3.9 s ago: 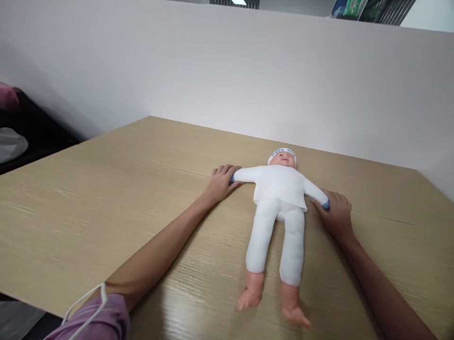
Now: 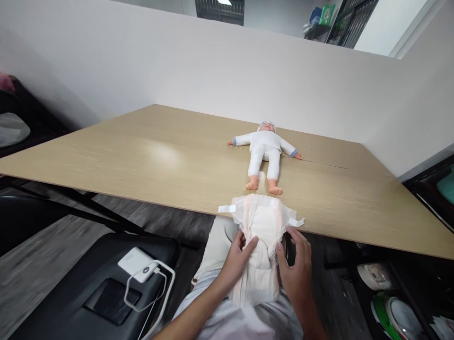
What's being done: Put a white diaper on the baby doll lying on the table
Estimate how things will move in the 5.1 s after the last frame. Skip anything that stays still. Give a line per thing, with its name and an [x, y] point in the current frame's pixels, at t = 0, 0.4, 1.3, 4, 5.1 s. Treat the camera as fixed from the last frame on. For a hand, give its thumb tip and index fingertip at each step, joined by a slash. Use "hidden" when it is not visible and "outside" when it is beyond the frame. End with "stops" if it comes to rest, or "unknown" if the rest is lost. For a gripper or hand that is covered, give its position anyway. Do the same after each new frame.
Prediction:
white diaper: [260, 246] [261, 244] [261, 222] [261, 166] [260, 170]
left hand: [258, 237]/[255, 229] [259, 238]/[256, 229] [239, 221]/[242, 218] [252, 166]/[259, 154] [251, 184]/[252, 171]
right hand: [281, 243]/[287, 230] [289, 235]/[300, 220] [255, 216]/[257, 199] [279, 173]/[270, 168] [270, 184]/[271, 173]

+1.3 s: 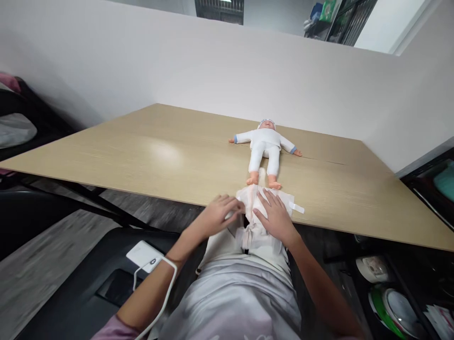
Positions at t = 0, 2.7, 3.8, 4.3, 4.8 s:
white diaper: [261, 215] [261, 163] [260, 166] [264, 151] [261, 156]
left hand: [240, 213]/[243, 211] [253, 162]/[258, 150] [251, 179]/[253, 168] [258, 142]/[256, 145] [258, 139]/[254, 149]
right hand: [255, 210]/[257, 194] [278, 169]/[270, 164] [270, 180]/[270, 169] [275, 146]/[274, 150] unknown

